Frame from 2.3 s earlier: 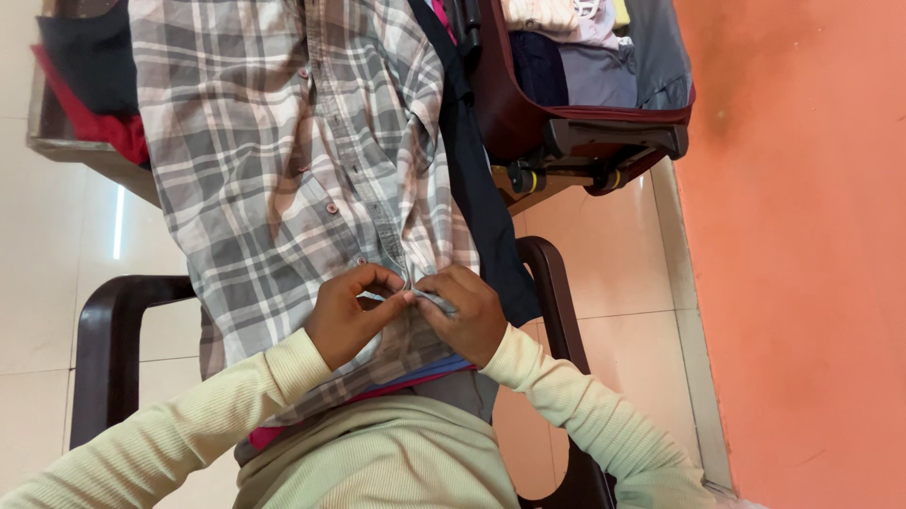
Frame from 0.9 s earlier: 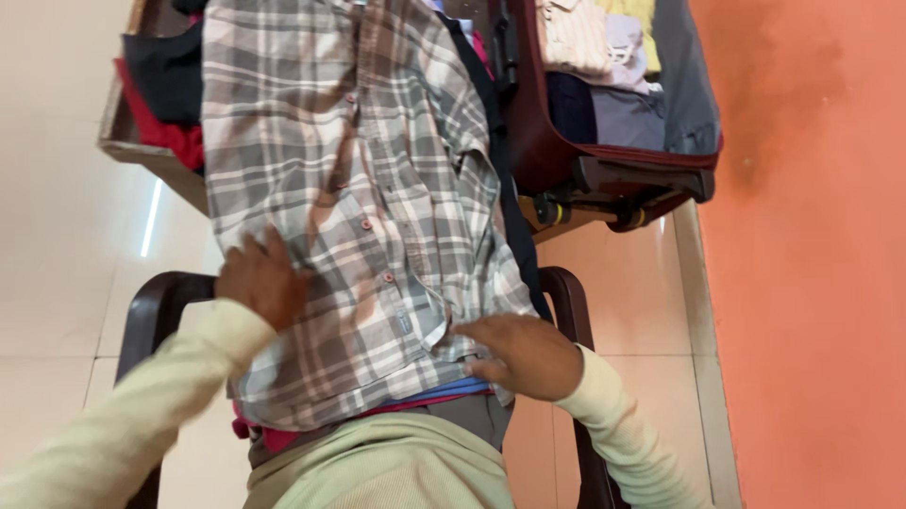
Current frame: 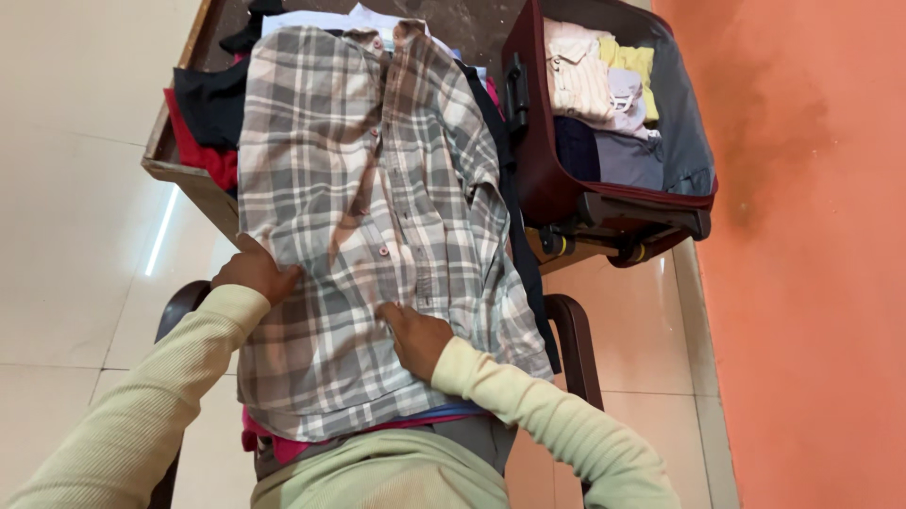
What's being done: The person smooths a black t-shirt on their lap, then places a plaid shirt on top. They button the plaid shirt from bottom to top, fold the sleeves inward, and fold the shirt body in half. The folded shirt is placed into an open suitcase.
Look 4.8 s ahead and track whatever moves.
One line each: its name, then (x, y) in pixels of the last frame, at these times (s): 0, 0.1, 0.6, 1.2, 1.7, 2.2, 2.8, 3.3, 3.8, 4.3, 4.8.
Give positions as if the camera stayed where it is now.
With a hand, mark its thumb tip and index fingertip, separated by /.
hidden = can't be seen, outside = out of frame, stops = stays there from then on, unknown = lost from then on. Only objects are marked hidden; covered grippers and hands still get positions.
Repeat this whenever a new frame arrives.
grey and white plaid shirt: (375, 219) (375, 223) (382, 232) (421, 217) (430, 214) (401, 230) (399, 217) (390, 211) stops
left hand: (296, 272)/(236, 234) (293, 272)/(245, 240) (302, 305)/(260, 295) (339, 259)/(315, 291) (255, 167)/(229, 146) (401, 225)/(414, 180) (323, 379)/(346, 365) (383, 284)/(433, 297) (403, 320)/(425, 289) (422, 329)/(400, 332) (415, 331)/(414, 325)
right hand: (396, 340)/(389, 309) (409, 347)/(402, 326) (414, 336)/(415, 333) (483, 214)/(489, 208) (470, 244)/(476, 237) (377, 270)/(331, 263) (476, 277)/(473, 255) (450, 377)/(447, 370) (448, 348)/(448, 320) (440, 337)/(442, 321) (438, 331)/(437, 326)

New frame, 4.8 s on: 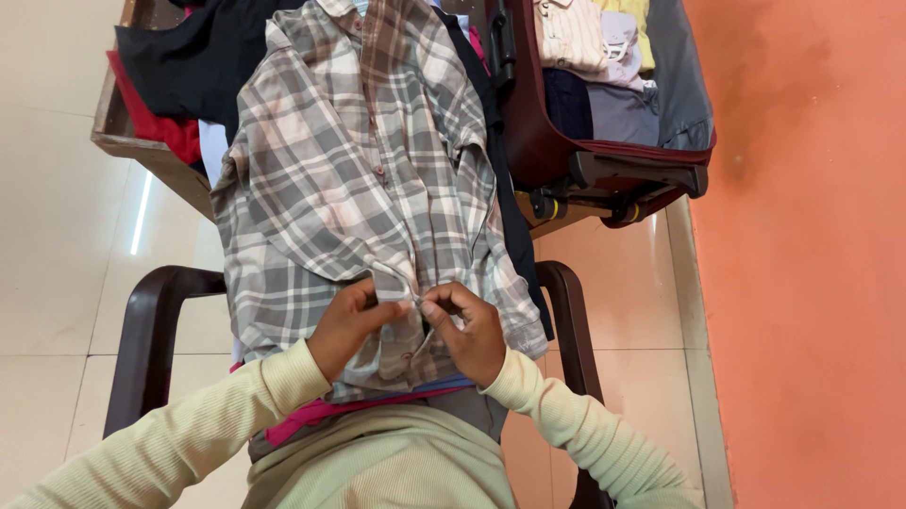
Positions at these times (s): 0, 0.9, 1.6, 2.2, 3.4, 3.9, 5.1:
left hand: (401, 310)/(401, 305) (405, 323)/(402, 306) (406, 316)/(407, 302) (407, 311)/(408, 294) (406, 318)/(409, 297) (403, 322)/(402, 321) (404, 329)/(392, 325)
right hand: (424, 310)/(424, 304) (420, 321)/(418, 308) (418, 324)/(422, 308) (430, 303)/(427, 302) (416, 329)/(426, 302) stops

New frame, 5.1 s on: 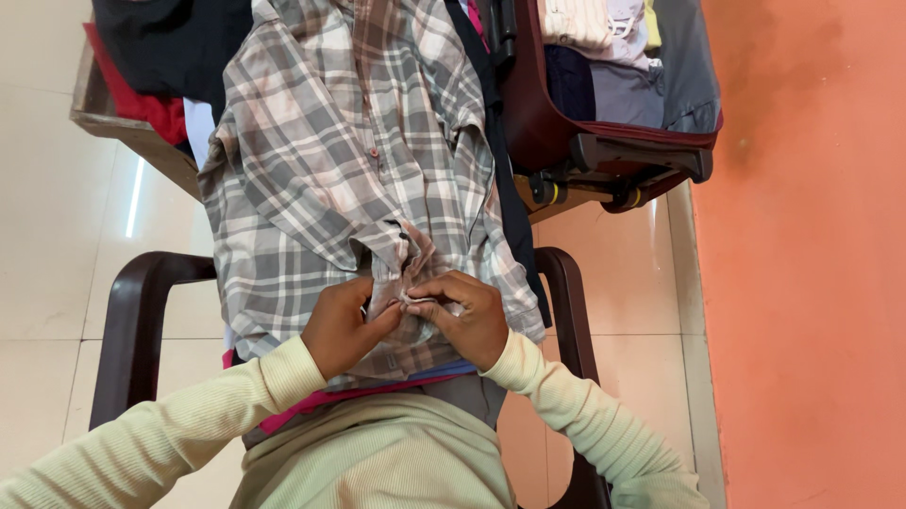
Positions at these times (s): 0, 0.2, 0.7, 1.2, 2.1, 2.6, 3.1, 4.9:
grey and white plaid shirt: (364, 164) (364, 163) (363, 162) (359, 164) (361, 171) (356, 166) (356, 175) (388, 197)
left hand: (398, 310)/(387, 306) (398, 308)/(389, 300) (398, 308)/(391, 308) (401, 315)/(390, 312) (397, 299)/(397, 297) (392, 322)/(413, 284) (353, 202)/(353, 161) unknown
right hand: (414, 307)/(415, 291) (411, 310)/(414, 287) (413, 311)/(417, 294) (416, 309)/(423, 301) (446, 275)/(446, 272) (408, 327)/(419, 263) outside outside

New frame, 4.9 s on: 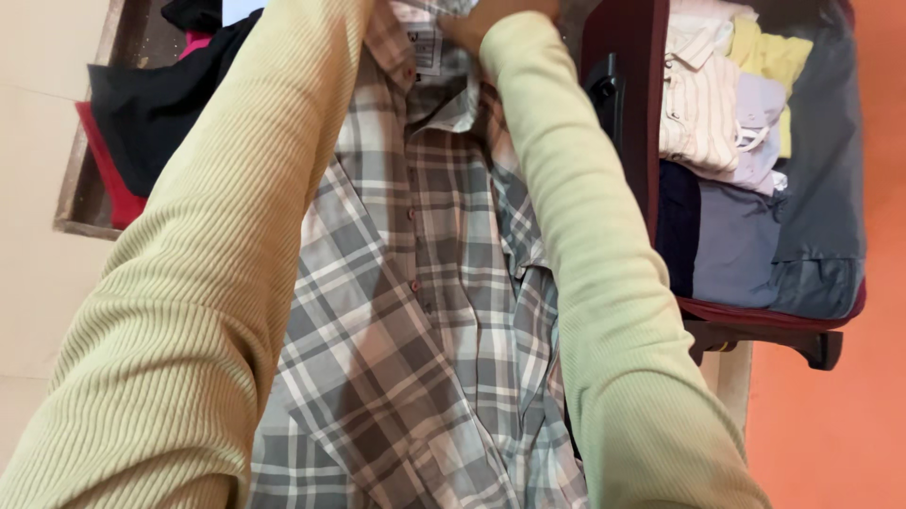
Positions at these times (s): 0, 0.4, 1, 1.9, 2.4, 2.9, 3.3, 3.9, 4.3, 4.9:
grey and white plaid shirt: (411, 304) (417, 251) (403, 271) (365, 359) (366, 372) (363, 360) (368, 368) (363, 360) (365, 359) (376, 414)
right hand: (462, 39)/(479, 28) (469, 28)/(483, 33) (478, 396)/(517, 398) (485, 461)/(501, 389) (504, 491)/(497, 424) (507, 472)/(495, 429) (491, 470)/(478, 440) outside outside/(432, 496) outside

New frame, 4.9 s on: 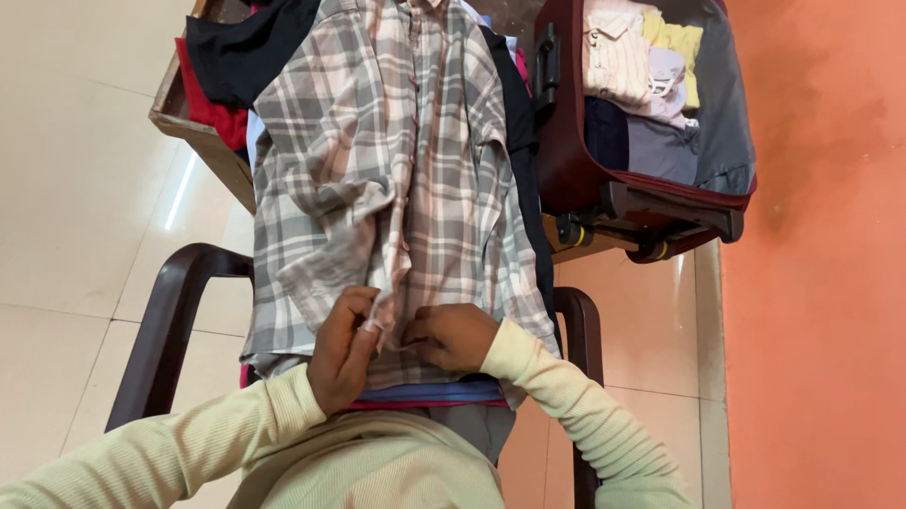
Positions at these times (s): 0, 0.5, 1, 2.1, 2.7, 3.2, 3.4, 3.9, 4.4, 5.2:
grey and white plaid shirt: (392, 184) (391, 188) (390, 187) (409, 176) (409, 164) (389, 179) (391, 188) (388, 184) (390, 191) (392, 183)
left hand: (377, 325)/(385, 319) (393, 344)/(390, 333) (396, 380)/(408, 361) (392, 40)/(379, 34) (397, 114)/(382, 120) (343, 292)/(327, 289) (392, 322)/(396, 309) (333, 278)/(325, 263) (338, 285)/(333, 276) (370, 321)/(366, 308)
right hand: (421, 357)/(411, 346) (431, 350)/(433, 341) (465, 334)/(460, 336) (446, 392)/(440, 390) (428, 374)/(424, 351) (409, 367)/(410, 335) (411, 324)/(423, 282) (459, 336)/(449, 316) (451, 345)/(450, 305) (504, 293)/(539, 292)

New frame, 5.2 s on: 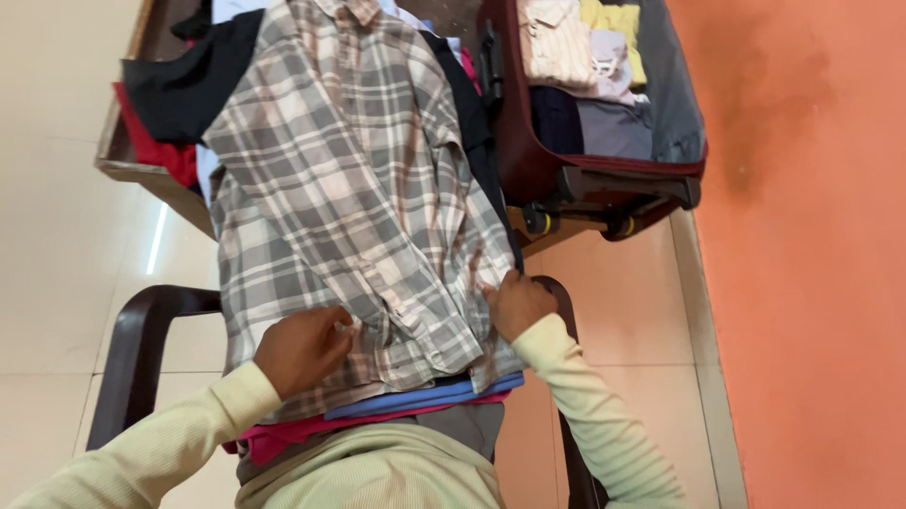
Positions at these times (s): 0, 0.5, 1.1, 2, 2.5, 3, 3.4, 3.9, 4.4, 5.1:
grey and white plaid shirt: (354, 198) (350, 200) (345, 199) (338, 215) (360, 208) (346, 194) (351, 199) (342, 200) (364, 205) (366, 196)
left hand: (347, 336)/(344, 323) (354, 338)/(354, 327) (384, 91)/(409, 126) (393, 168)/(391, 180) (344, 160)/(330, 153) (418, 91)/(411, 84) (384, 45)/(370, 41) (336, 259)/(321, 256) (268, 74)/(256, 77) (254, 47)/(250, 47)
right hand: (479, 292)/(514, 287) (531, 260)/(550, 254) (559, 211)/(537, 168) (457, 339)/(463, 333) (459, 233)/(461, 228) (451, 146)/(450, 138) (475, 154)/(480, 142) (481, 162)/(491, 149) (442, 63)/(448, 70) (476, 37)/(477, 30)

